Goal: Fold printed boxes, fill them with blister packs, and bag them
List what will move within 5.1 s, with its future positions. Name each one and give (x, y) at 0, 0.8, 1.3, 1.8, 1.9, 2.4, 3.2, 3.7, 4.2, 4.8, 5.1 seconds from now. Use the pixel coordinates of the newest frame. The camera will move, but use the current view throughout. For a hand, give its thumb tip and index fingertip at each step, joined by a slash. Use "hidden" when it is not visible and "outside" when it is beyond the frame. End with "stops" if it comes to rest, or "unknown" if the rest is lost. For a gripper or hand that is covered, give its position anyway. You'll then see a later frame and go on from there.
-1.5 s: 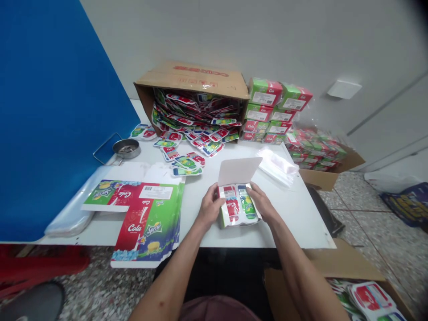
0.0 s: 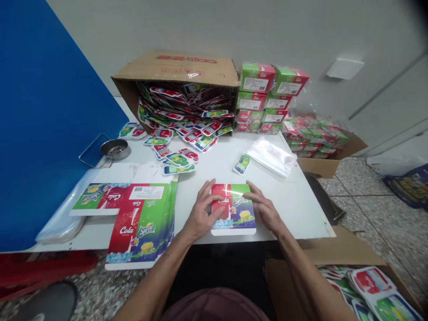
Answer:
red and green printed box: (233, 208) (235, 212) (235, 210) (234, 208) (234, 208) (234, 209) (232, 202) (231, 175) (220, 185) stops
left hand: (223, 208)/(226, 202) (221, 236)/(240, 220) (226, 234)/(240, 231) (229, 235)/(239, 225) (229, 235)/(239, 225) (230, 233)/(239, 224) (229, 222)/(236, 214) (227, 163)/(226, 163) (218, 169)/(218, 170) stops
right hand: (254, 203)/(246, 194) (250, 228)/(242, 214) (247, 243)/(241, 226) (246, 232)/(241, 223) (248, 232)/(241, 223) (250, 231)/(243, 223) (253, 218)/(249, 208) (243, 159)/(241, 167) (278, 150)/(279, 147) (273, 161)/(271, 160) (274, 149)/(272, 152)

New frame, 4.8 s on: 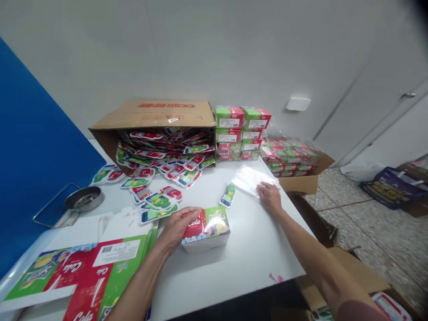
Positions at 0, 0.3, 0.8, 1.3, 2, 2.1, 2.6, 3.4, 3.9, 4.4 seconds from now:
clear plastic bag: (253, 181) (248, 179) (217, 160) (240, 218) (222, 258) (223, 244) (218, 243) (212, 253) (216, 258) (212, 258)
left hand: (201, 211)/(202, 211) (201, 211)/(203, 211) (196, 207)/(192, 196) (220, 232)/(226, 226) (206, 243)/(211, 231) (196, 234)/(201, 227) (195, 256)/(193, 264) (198, 273)/(197, 265) (182, 261)/(188, 250) (184, 285)/(187, 254)
right hand: (259, 188)/(257, 187) (256, 179)/(255, 181) (255, 142)/(255, 146) (270, 218)/(265, 217) (250, 256)/(249, 248) (255, 245)/(253, 246) (254, 242)/(251, 239) (247, 244)/(247, 263) (245, 253)/(241, 254) (244, 262)/(237, 241)

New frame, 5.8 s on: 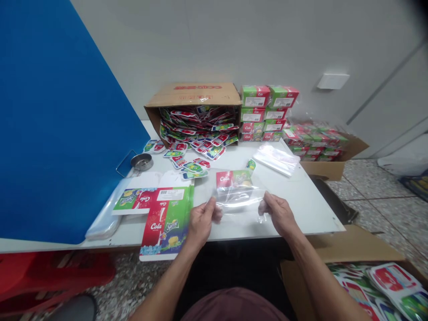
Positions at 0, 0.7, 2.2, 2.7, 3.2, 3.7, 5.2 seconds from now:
clear plastic bag: (240, 201) (235, 198) (237, 205) (236, 203) (253, 185) (236, 210) (240, 164)
left hand: (214, 198)/(219, 210) (218, 200)/(219, 206) (219, 208)/(214, 195) (221, 211)/(216, 196) (220, 201)/(199, 182) unknown
right hand: (266, 194)/(263, 209) (261, 198)/(260, 204) (261, 206)/(256, 196) (260, 200)/(259, 206) (268, 195)/(266, 182) (227, 214)/(228, 194) (260, 160)/(258, 159)

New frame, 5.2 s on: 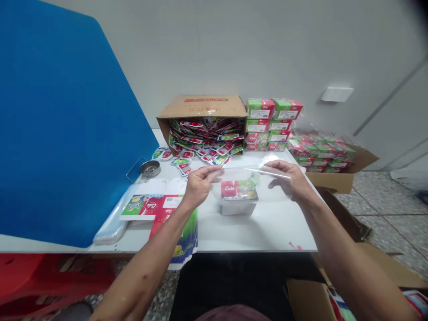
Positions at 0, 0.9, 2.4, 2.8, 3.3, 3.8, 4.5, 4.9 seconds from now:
clear plastic bag: (246, 174) (242, 187) (239, 185) (241, 172) (241, 169) (234, 165) (228, 171) (229, 169)
left hand: (222, 172)/(222, 169) (222, 190)/(229, 182) (225, 192)/(214, 170) (220, 166)/(221, 172) (225, 172)/(222, 177) (216, 164)/(217, 175) (223, 156)/(227, 168) (233, 175)/(229, 165)
right hand: (266, 171)/(264, 170) (268, 181)/(266, 180) (260, 179)/(256, 181) (259, 167)/(261, 173) (257, 160)/(257, 158) (254, 156)/(257, 157) (230, 180)/(227, 175) (234, 174)/(230, 176)

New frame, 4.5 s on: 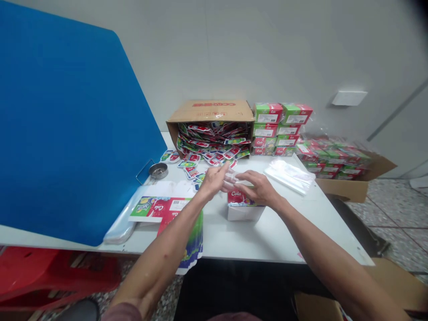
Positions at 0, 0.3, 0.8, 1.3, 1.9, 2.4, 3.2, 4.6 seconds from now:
clear plastic bag: (235, 176) (236, 174) (238, 173) (238, 174) (239, 171) (242, 172) (243, 171) (245, 188)
left hand: (230, 161)/(234, 172) (241, 180)/(236, 170) (233, 177)/(232, 173) (232, 177)/(231, 174) (225, 175)/(228, 161) (225, 171)/(226, 161) (233, 170)/(233, 167) (227, 206)/(230, 199)
right hand: (237, 186)/(234, 180) (241, 180)/(238, 181) (242, 176)/(242, 178) (243, 177)/(242, 176) (238, 175)/(240, 169) (257, 168)/(259, 160) (252, 167)/(246, 162) (268, 205)/(265, 200)

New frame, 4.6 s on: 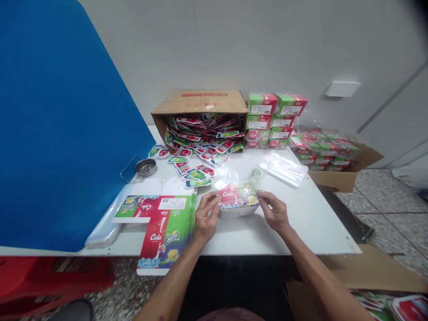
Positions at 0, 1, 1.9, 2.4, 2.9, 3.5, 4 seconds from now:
clear plastic bag: (237, 185) (236, 195) (243, 197) (242, 197) (242, 195) (240, 195) (243, 199)
left hand: (219, 203)/(222, 196) (218, 215)/(219, 212) (215, 189)/(218, 197) (217, 188)/(218, 186) (217, 187)/(218, 188) (218, 189)/(218, 193) (218, 197)/(219, 199)
right hand: (261, 201)/(259, 196) (262, 208)/(260, 210) (261, 188)/(259, 201) (256, 188)/(252, 184) (253, 184)/(252, 185) (249, 188)/(250, 190) (251, 195)/(252, 195)

